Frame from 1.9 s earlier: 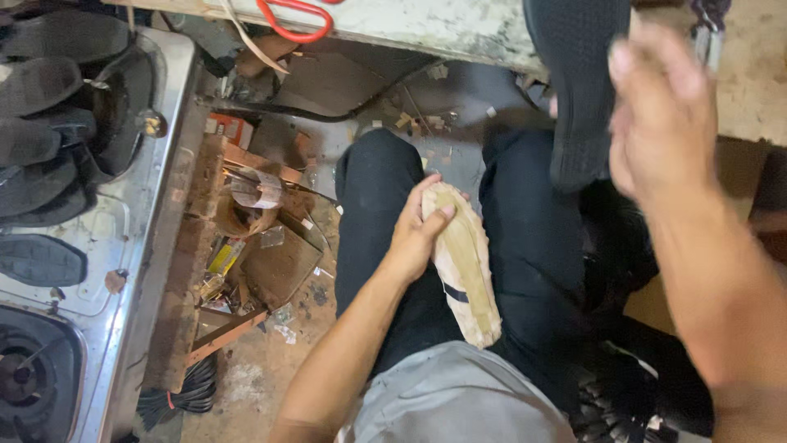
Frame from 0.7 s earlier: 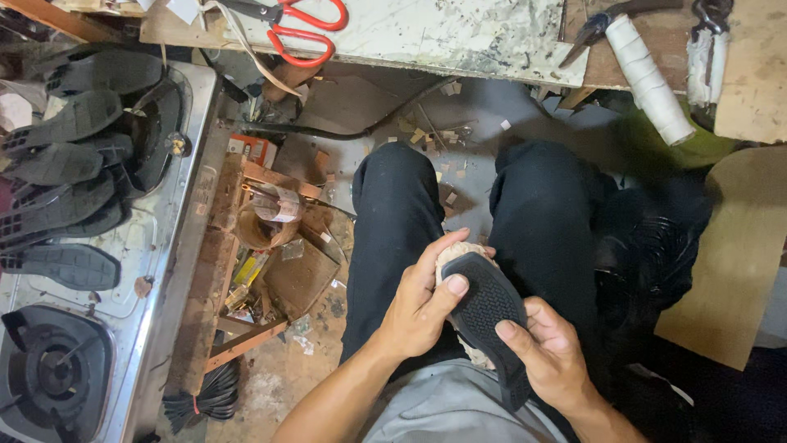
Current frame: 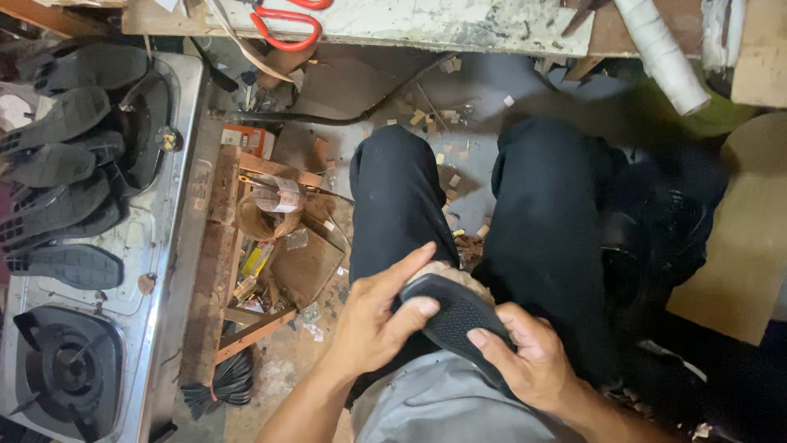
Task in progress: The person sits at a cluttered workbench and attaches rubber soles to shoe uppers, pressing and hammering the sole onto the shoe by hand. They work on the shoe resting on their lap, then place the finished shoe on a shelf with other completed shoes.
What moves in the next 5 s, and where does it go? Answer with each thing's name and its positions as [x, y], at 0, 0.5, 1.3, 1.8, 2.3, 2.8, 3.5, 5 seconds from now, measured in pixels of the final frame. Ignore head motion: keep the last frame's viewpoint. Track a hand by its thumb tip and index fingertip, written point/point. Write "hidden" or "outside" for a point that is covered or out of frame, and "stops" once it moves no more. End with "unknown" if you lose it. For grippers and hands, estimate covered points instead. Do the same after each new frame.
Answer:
black rubber sole: [465, 327] [423, 340] [447, 343] [454, 343] [472, 291] [497, 276] [498, 271] [438, 317]
beige shoe upper with buckle: [462, 295] [430, 309] [453, 317] [459, 320] [482, 258] [496, 239] [489, 243] [442, 287]
left hand: [422, 296]/[424, 254] [392, 310]/[392, 301] [414, 323]/[411, 307] [444, 337]/[442, 315] [447, 298]/[443, 271] [485, 264]/[480, 231] [500, 247]/[519, 186] [432, 315]/[431, 286]
right hand: [474, 338]/[480, 331] [437, 350]/[442, 330] [480, 355]/[488, 339] [475, 350]/[484, 338] [514, 296]/[533, 260] [525, 262]/[536, 236] [519, 257]/[534, 234] [456, 330]/[468, 304]

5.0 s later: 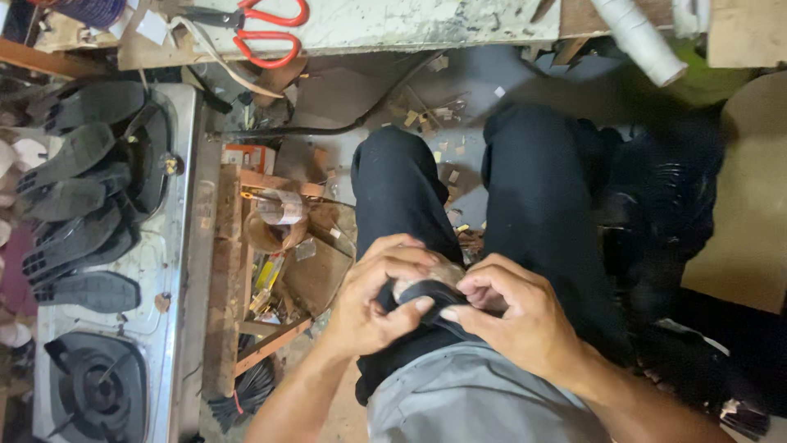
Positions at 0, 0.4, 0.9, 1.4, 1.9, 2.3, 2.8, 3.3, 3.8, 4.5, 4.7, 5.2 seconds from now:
black rubber sole: [433, 305] [422, 339] [415, 341] [423, 338] [427, 346] [462, 340] [470, 354] [457, 346] [443, 279] [442, 328] [450, 347] [462, 345]
beige shoe upper with buckle: [435, 276] [421, 305] [419, 306] [423, 305] [429, 312] [451, 316] [458, 329] [441, 323] [482, 276] [466, 306] [455, 316] [467, 315]
left hand: [426, 304]/[421, 275] [393, 347]/[395, 317] [407, 341]/[404, 321] [408, 340]/[402, 318] [393, 374]/[406, 317] [461, 356]/[472, 298] [463, 369]/[474, 310] [462, 356]/[473, 302] [425, 291]/[444, 197] [404, 279]/[409, 240] [400, 339]/[401, 314] [456, 351]/[459, 314]
right hand: [454, 317]/[463, 291] [454, 342]/[456, 316] [431, 337]/[450, 334] [448, 342]/[462, 330] [466, 347]/[480, 309] [485, 347]/[494, 302] [506, 359]/[501, 326] [470, 349]/[482, 317] [516, 331]/[462, 265] [500, 320]/[498, 264] [494, 365]/[491, 321] [474, 348]/[483, 340]

